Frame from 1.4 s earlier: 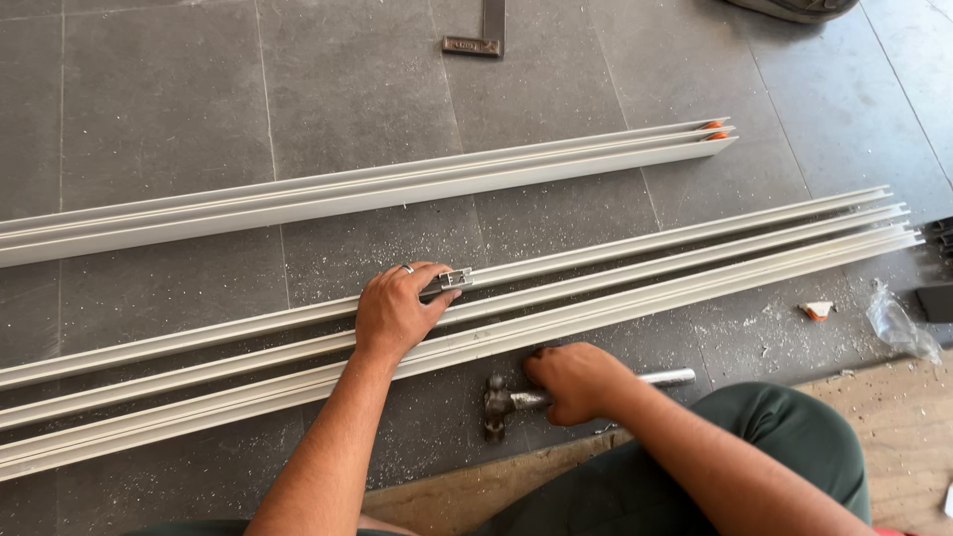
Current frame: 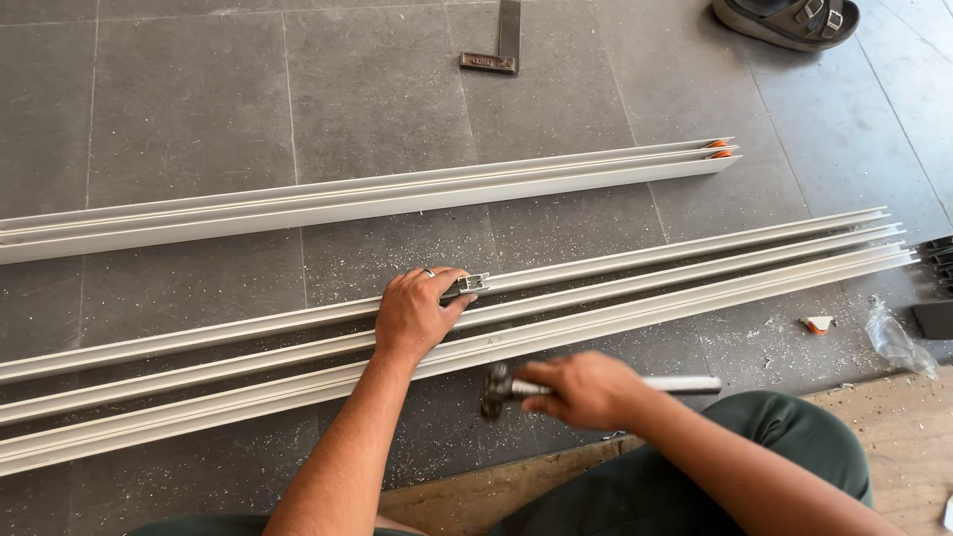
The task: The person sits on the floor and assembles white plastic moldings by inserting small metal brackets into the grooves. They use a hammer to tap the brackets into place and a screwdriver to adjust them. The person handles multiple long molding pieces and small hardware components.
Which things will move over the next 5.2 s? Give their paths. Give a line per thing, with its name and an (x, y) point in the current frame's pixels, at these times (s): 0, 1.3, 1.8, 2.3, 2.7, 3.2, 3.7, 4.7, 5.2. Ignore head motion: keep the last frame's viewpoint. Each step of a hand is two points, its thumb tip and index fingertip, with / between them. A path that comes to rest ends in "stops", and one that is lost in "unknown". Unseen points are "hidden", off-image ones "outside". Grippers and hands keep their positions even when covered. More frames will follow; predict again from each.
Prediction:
ball-peen hammer: (584, 387) (555, 393) (555, 393) (570, 393) (570, 364) (571, 319) (589, 394) (564, 399) (564, 399)
small white metal bracket: (469, 284) (476, 287) (464, 285) (473, 286) (472, 289) (470, 289) (457, 269) stops
long white molding strip: (497, 281) (497, 281) (497, 281) (497, 281) (497, 281) (497, 281) (497, 281) (484, 296) (483, 296)
long white molding strip: (497, 338) (497, 338) (497, 338) (497, 338) (497, 338) (497, 338) (497, 338) (484, 323) (484, 321)
left hand: (474, 301)/(463, 277) (475, 302)/(465, 276) (474, 301)/(463, 278) (477, 302)/(467, 278) (474, 304)/(465, 281) (478, 301)/(468, 278) (465, 280)/(449, 259) (455, 283)/(434, 284) (457, 283)/(439, 271)
right hand: (526, 410)/(523, 377) (482, 270)/(481, 265) (477, 276)/(474, 266) (547, 412)/(535, 375) (524, 371)/(523, 341) (507, 297)/(514, 269) (528, 424)/(522, 394) (539, 348)/(517, 276) (531, 352)/(512, 277)

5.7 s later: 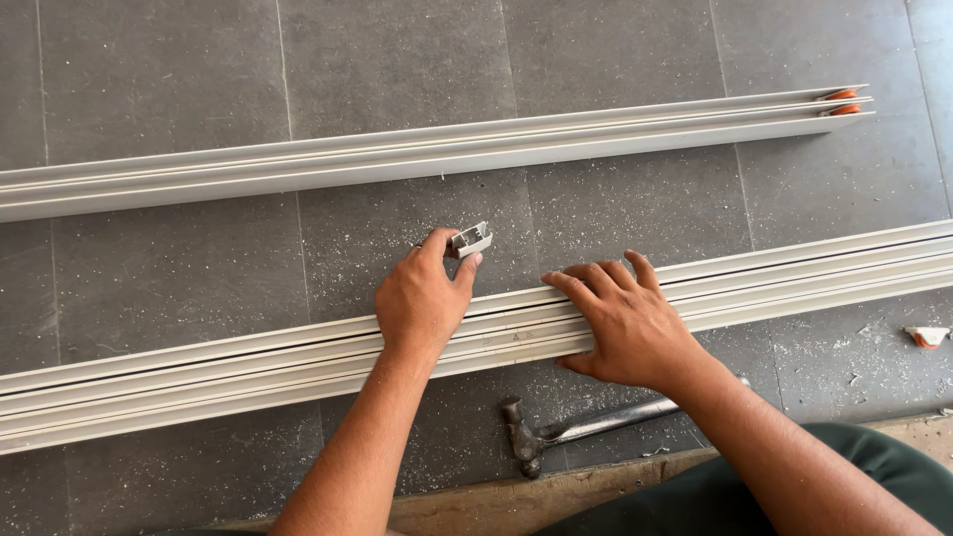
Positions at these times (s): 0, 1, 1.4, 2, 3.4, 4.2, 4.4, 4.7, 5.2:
ball-peen hammer: (603, 421) (603, 421) (603, 421) (603, 421) (603, 421) (594, 417) (592, 417) (591, 417) (612, 443)
small white metal bracket: (471, 241) (469, 250) (463, 261) (449, 314) (512, 343) (513, 335) (514, 336) stops
long white molding strip: (509, 338) (514, 337) (513, 336) (503, 335) (542, 332) stops
long white molding strip: (509, 356) (514, 354) (513, 353) (503, 360) (540, 376) stops
left hand: (476, 260)/(455, 247) (477, 267)/(453, 246) (479, 278)/(459, 251) (463, 333)/(442, 306) (510, 358)/(506, 331) (521, 353)/(506, 323) stops
right hand: (559, 368)/(545, 271) (571, 337)/(580, 327) (566, 340)/(575, 327) (576, 356)/(574, 348) (572, 344)/(577, 335) (570, 432)/(559, 416) (574, 438)/(554, 412) (573, 432)/(553, 410) (585, 470)/(572, 436)

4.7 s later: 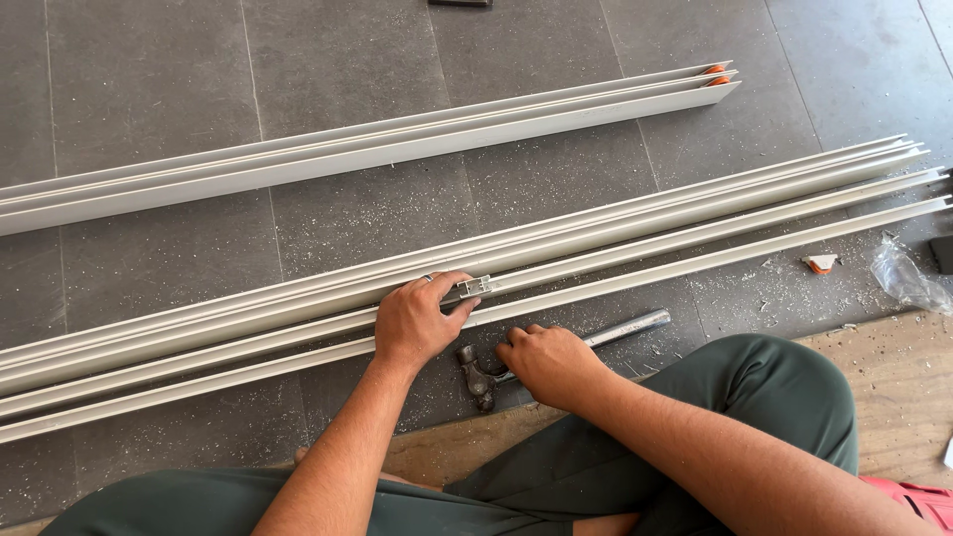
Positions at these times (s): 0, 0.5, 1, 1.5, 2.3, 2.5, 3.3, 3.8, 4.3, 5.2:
ball-peen hammer: (548, 356) (556, 357) (581, 269) (594, 293) (569, 353) stops
thin metal pin: hidden hidden hidden hidden hidden hidden (523, 235) (515, 241) (485, 279) hidden
right hand: (534, 372)/(515, 355) (536, 382)/(524, 359) (536, 269)/(547, 241) (515, 289)/(532, 268) (514, 368)/(518, 349) (497, 295)/(497, 279) (535, 230)/(537, 225) (527, 236)/(530, 232) (496, 277)/(499, 266) (517, 284)/(522, 272)

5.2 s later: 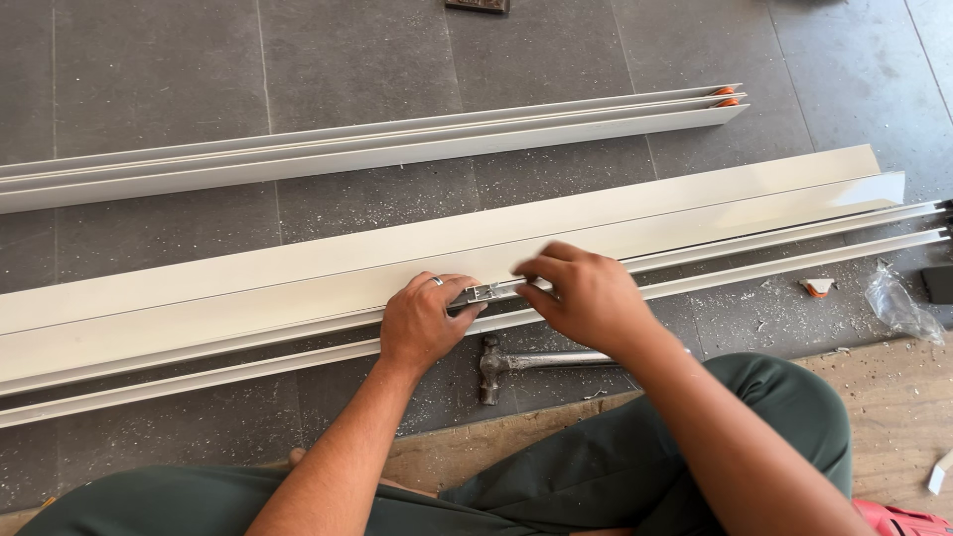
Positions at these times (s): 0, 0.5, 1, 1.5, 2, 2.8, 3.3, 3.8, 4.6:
ball-peen hammer: (566, 357) (567, 378) (609, 286) (602, 310) (575, 360) (578, 368) (578, 368) (583, 367) (610, 312)
right hand: (521, 290)/(526, 278) (538, 411)/(518, 369) (546, 283)/(556, 241) (536, 316)/(544, 288) (514, 382)/(521, 360) (498, 288)/(496, 280) (491, 304)/(479, 284) (557, 370)/(551, 356) (535, 298)/(564, 289)

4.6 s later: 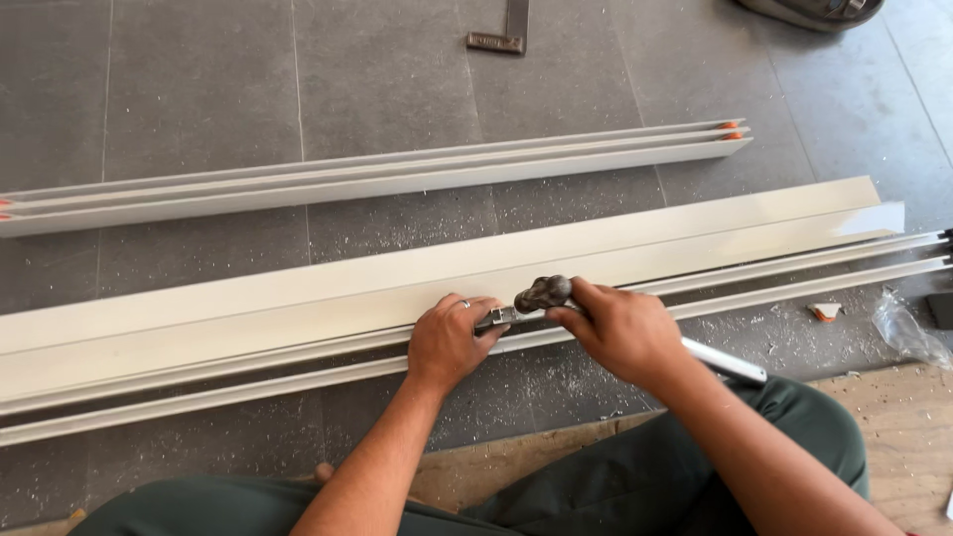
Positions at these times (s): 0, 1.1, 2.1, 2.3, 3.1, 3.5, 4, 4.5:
ball-peen hammer: (625, 328) (579, 392) stops
small white metal bracket: (500, 316) (473, 287) (461, 275) (468, 276) (453, 276) (463, 281) (447, 279) (455, 284)
long white molding strip: (491, 284) (491, 284) (491, 284) (491, 284) (491, 284) (493, 303) (490, 317) (489, 316)
long white molding strip: (514, 313) (514, 313) (497, 314) (497, 314) (497, 321) (497, 321) (490, 330) (490, 330)
long white molding strip: (514, 342) (514, 342) (498, 333) (499, 332) (498, 336) (498, 336) (491, 343) (491, 344)
left hand: (502, 329)/(495, 308) (485, 295)/(468, 280) (474, 280)/(452, 274) (479, 282)/(455, 275) (468, 282)/(445, 275) (468, 284)/(451, 269) (455, 283)/(437, 275) (459, 291)/(443, 273)
right hand: (553, 314)/(580, 306) (527, 328)/(534, 327) (534, 353)/(521, 310) (536, 353)/(522, 311) (547, 284)/(545, 265) (543, 299)/(551, 295) (536, 352)/(519, 297) (531, 273)/(515, 231)

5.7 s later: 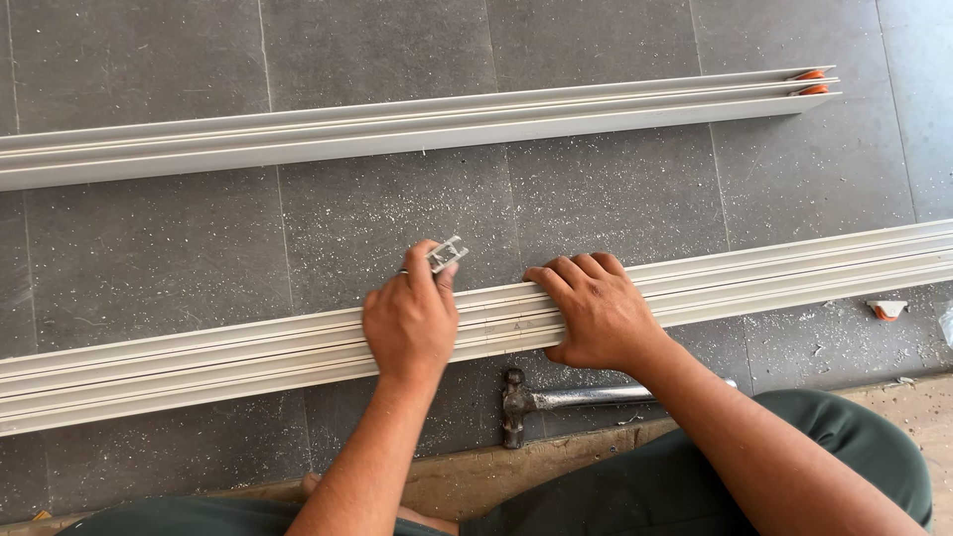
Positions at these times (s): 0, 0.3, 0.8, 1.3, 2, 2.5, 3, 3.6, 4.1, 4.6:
small white metal bracket: (445, 255) (445, 259) (460, 268) (335, 246) (340, 249) (375, 236) (388, 230) stops
left hand: (447, 263)/(427, 248) (447, 267)/(430, 251) (465, 279)/(448, 259) (354, 255)/(331, 246) (350, 267)/(329, 247) (367, 262)/(347, 224) (460, 361)/(436, 281) stops
right hand: (551, 350)/(530, 271) (541, 347)/(529, 272) (528, 351)/(530, 272) (528, 356)/(531, 275) (529, 354)/(531, 273) (530, 349)/(530, 270) (528, 350)/(533, 271) (529, 345)/(535, 270) (533, 344)/(537, 272) (521, 357)/(529, 273)

